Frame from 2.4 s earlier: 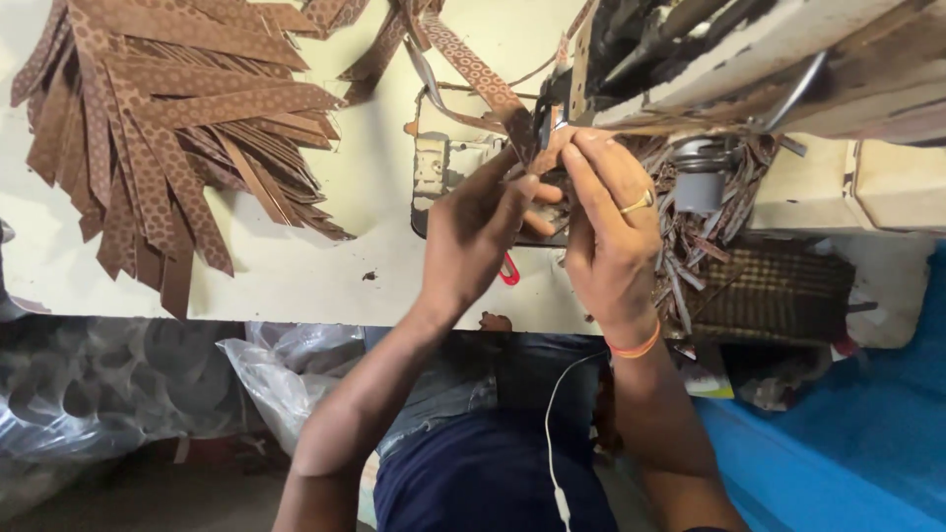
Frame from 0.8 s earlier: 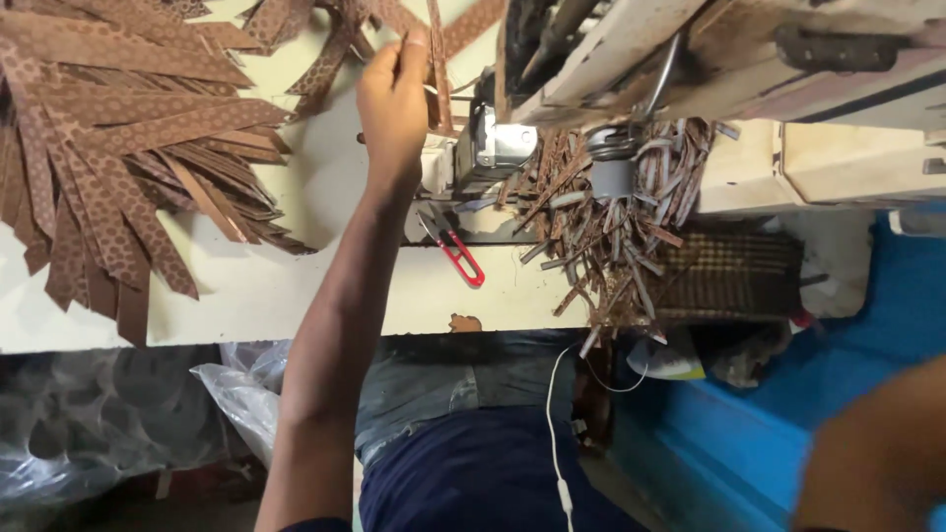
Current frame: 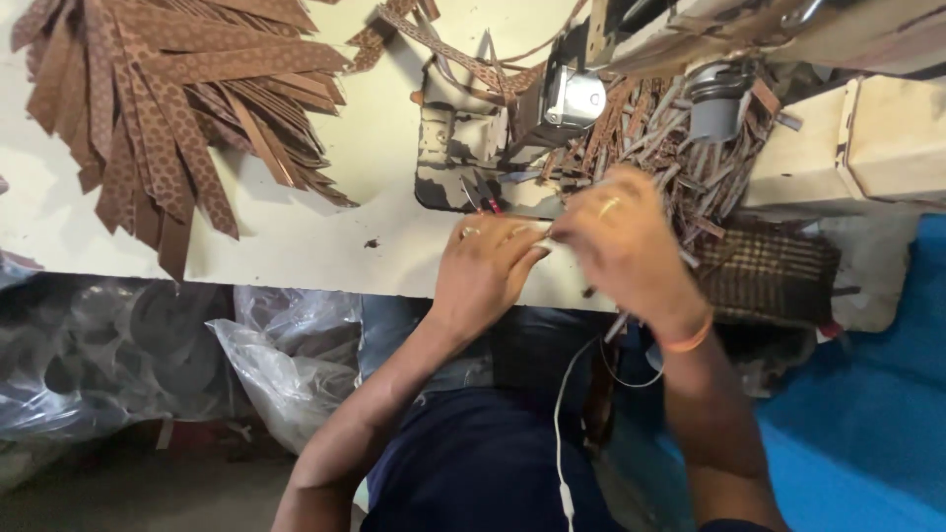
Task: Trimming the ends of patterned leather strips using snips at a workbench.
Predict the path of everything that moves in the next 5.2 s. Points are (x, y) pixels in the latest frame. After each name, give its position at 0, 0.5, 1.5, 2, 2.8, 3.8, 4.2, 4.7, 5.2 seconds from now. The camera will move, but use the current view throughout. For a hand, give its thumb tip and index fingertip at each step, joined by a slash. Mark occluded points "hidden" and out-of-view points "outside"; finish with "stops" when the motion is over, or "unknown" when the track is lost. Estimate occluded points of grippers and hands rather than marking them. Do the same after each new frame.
red-handled thread snips: (485, 199) (522, 224) (501, 275) (474, 291) (534, 255) (543, 267) stops
thin brown leather strip: (544, 236) (445, 257) (483, 245) (480, 244) (482, 242) (469, 249) (484, 269) (525, 286) (513, 253)
wide patterned leather strip: (248, 62) (248, 62) (248, 62) (248, 62) (248, 62) (248, 62) (248, 62) (202, 87) (579, 328)
left hand: (538, 252)/(534, 230) (415, 291)/(418, 284) (443, 277)/(432, 274) (445, 273)/(434, 271) (444, 277)/(432, 275) (446, 284)/(436, 279) (206, 129)/(179, 121) (150, 147)/(137, 125) (507, 290)/(510, 268)
right hand: (561, 233)/(562, 232) (525, 240)/(536, 236) (507, 280)/(515, 285) (490, 299)/(498, 297) (537, 266)/(539, 271) (459, 283)/(442, 266) (488, 271)/(483, 263) (527, 268)/(537, 233) (528, 297)/(515, 277)

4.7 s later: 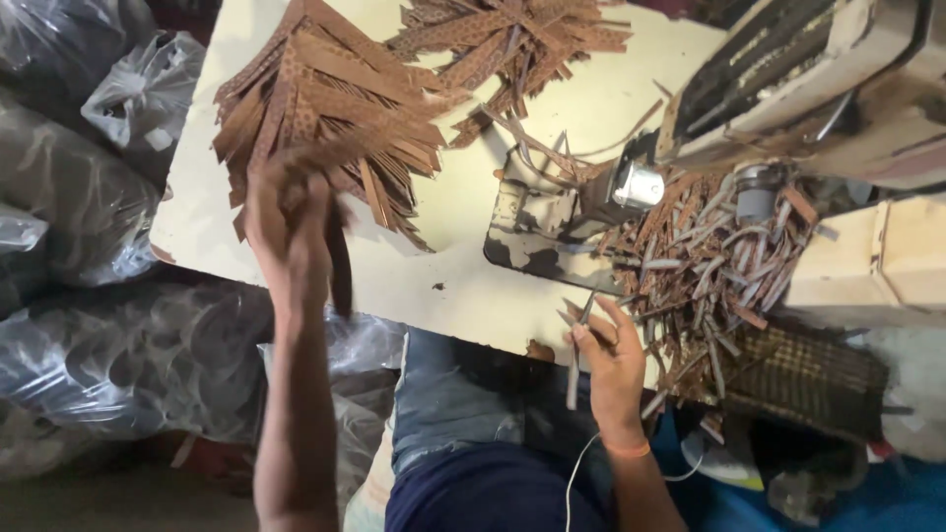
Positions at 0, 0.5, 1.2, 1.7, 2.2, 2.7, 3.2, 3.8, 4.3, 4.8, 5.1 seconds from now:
thin brown leather strip: (576, 347) (571, 314) (585, 358) (588, 355) (589, 352) (591, 343) (597, 325) (602, 255) (607, 226) (618, 202) (619, 206)
wide patterned leather strip: (352, 145) (625, 399) (595, 393) (600, 401) (607, 418) (606, 410) (618, 357) (644, 238) (656, 221) (662, 209) (667, 214)
left hand: (320, 180)/(315, 164) (562, 345)/(565, 328) (569, 370)/(577, 359) (574, 390)/(578, 373) (577, 390)/(568, 377) (579, 384)/(569, 371) (589, 341)/(579, 295) (628, 205)/(608, 181) (618, 196)/(607, 179) (614, 194)/(618, 150) (610, 198)/(623, 153)
right hand: (581, 330)/(593, 301) (580, 356)/(570, 336) (591, 365)/(594, 355) (599, 365)/(597, 355) (600, 352)/(620, 342) (600, 341)/(621, 336) (594, 364)/(615, 330) (628, 233)/(652, 202) (625, 219)/(649, 186) (638, 205)/(644, 189) (639, 210)/(648, 195)

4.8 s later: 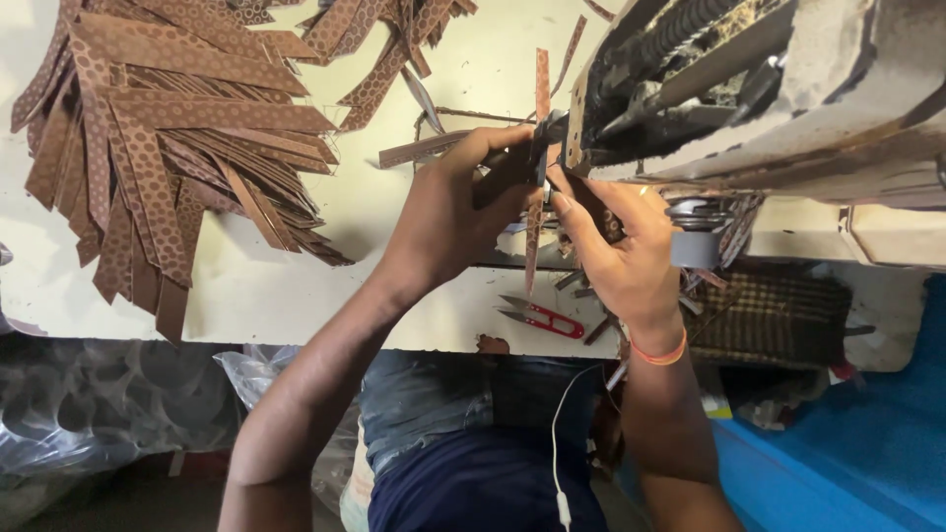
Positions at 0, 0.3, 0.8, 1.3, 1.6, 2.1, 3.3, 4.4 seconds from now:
red-handled thread snips: (544, 318) (544, 318) (537, 323) (559, 332) (506, 228) (513, 269) (522, 278) (522, 278)
wide patterned leather strip: (588, 207) (594, 215) (620, 266) (620, 266) (620, 266) (620, 266) (470, 106) (487, 64)
left hand: (530, 191)/(526, 132) (526, 197)/(533, 137) (528, 249)/(506, 196) (463, 250)/(457, 229) (463, 258)/(449, 244) (420, 305)/(401, 301) (536, 222)/(530, 184) (523, 186)/(524, 152)
right hand: (561, 202)/(565, 179) (563, 207)/(571, 186) (548, 329)/(559, 304) (573, 315)/(546, 319) (511, 252)/(492, 275) (519, 272)/(498, 287) (588, 233)/(567, 188) (769, 280)/(770, 251)

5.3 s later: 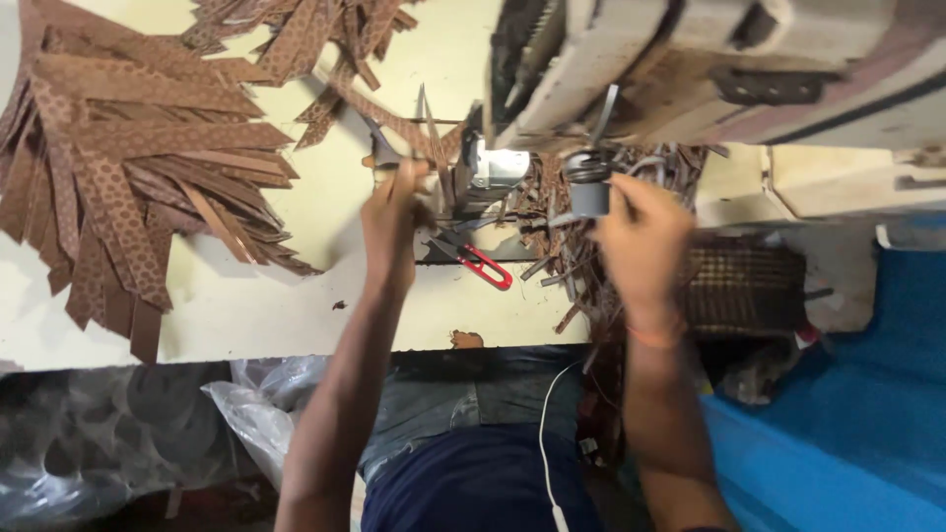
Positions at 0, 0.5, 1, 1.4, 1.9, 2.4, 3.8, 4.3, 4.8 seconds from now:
red-handled thread snips: (476, 262) (476, 262) (476, 262) (518, 284) (473, 331) (484, 330) (450, 356) (507, 302) (509, 306)
wide patterned leather strip: (396, 126) (395, 176) stops
thin brown leather strip: hidden hidden (468, 302) (427, 325) (463, 311) (461, 313) (457, 307) (451, 316) (439, 308)
left hand: (404, 165)/(429, 176) (472, 275)/(490, 276) (467, 308)/(468, 296) (401, 355)/(403, 347) (426, 342)/(413, 338) (425, 342)/(412, 340) (417, 342)/(408, 341) (416, 345)/(405, 340) (229, 296)/(216, 281)
right hand: (610, 189)/(607, 178) (546, 182)/(563, 184) (478, 348)/(477, 346) (502, 299)/(507, 285) (472, 346)/(482, 348) (481, 347)/(489, 350) (466, 355)/(474, 358) (497, 315)/(505, 314) (444, 325)/(438, 310)

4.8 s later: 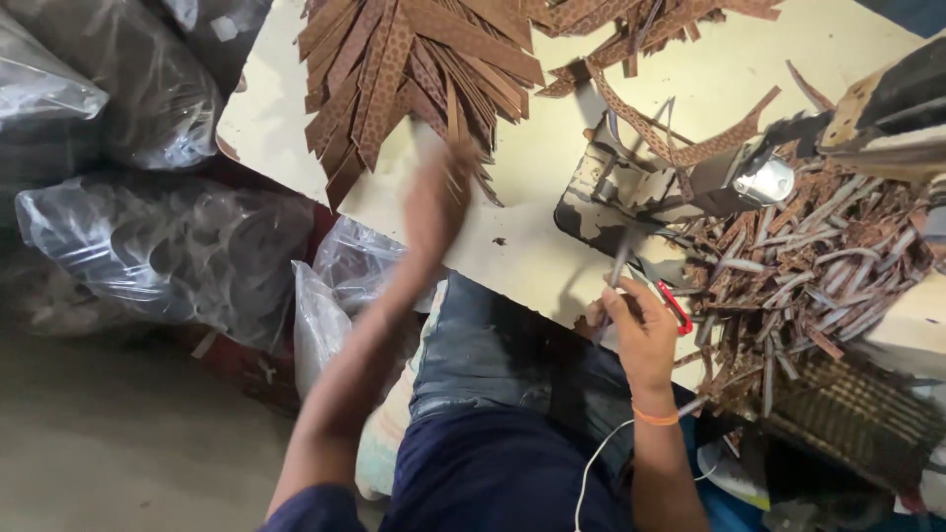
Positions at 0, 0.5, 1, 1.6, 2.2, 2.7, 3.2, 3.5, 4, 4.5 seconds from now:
thin brown leather strip: (613, 278) (631, 306) (639, 313) (629, 325) (658, 352) (656, 346) (664, 341) (661, 337) (660, 322) (648, 324)
wide patterned leather strip: (470, 38) (470, 76) (673, 394) (663, 343) (643, 379) (644, 393) (653, 396) (651, 396) (651, 392) (649, 388)
left hand: (463, 170)/(465, 151) (463, 116)/(457, 90) (630, 335)/(632, 318) (626, 311)/(630, 303) (633, 364)/(644, 353) (629, 378)/(637, 363) (642, 382)/(635, 361) (638, 377)/(630, 361) (635, 361)/(626, 346) (633, 356)/(625, 337)
right hand: (611, 294)/(609, 280) (629, 317)/(628, 302) (635, 349)/(623, 333) (632, 387)/(628, 369) (667, 356)/(674, 352) (659, 357)/(665, 346) (674, 340)/(699, 339) (674, 333)/(700, 333) (692, 337)/(699, 330) (714, 340)/(703, 343)

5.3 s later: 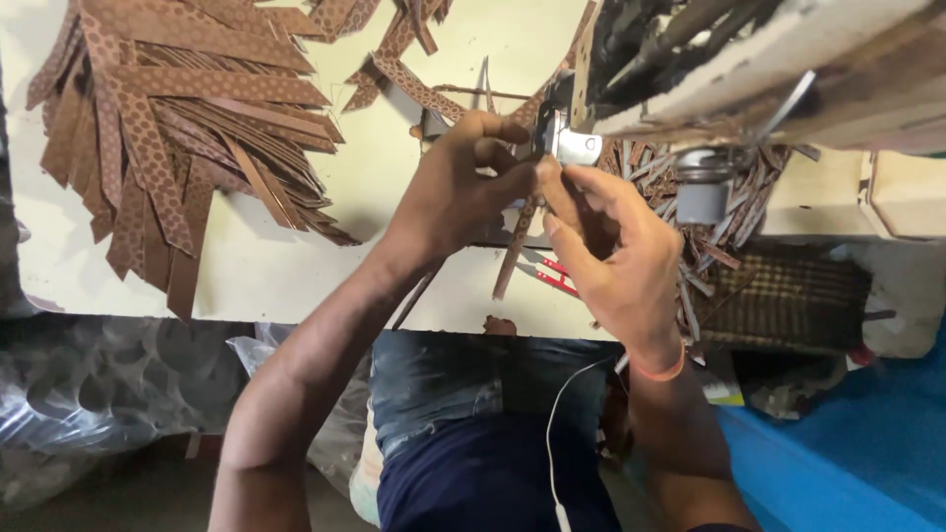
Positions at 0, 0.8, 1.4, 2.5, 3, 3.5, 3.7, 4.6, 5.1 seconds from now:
red-handled thread snips: (553, 275) (553, 275) (553, 275) (538, 292) (508, 273) (510, 271) (522, 260) stops
thin brown leather strip: (517, 244) (525, 182) (531, 177) hidden hidden hidden hidden hidden hidden
wide patterned leather strip: (569, 207) (577, 163) (582, 158) (599, 241) (599, 241) (599, 241) (617, 206) (459, 61) (471, 32)
left hand: (538, 171)/(521, 135) (531, 149)/(515, 108) (522, 148)/(524, 96) (445, 219)/(443, 202) (385, 262)/(376, 249) (477, 85)/(478, 71) (503, 163)/(524, 160) (523, 181)/(522, 133) (502, 128)/(515, 106)
right hand: (556, 224)/(578, 175) (551, 175)/(564, 127) (554, 162)/(568, 136) (543, 284)/(526, 289) (507, 250)/(484, 262) (509, 284)/(514, 258) (534, 262)/(546, 232) (551, 205)/(556, 142) (934, 269)/outside

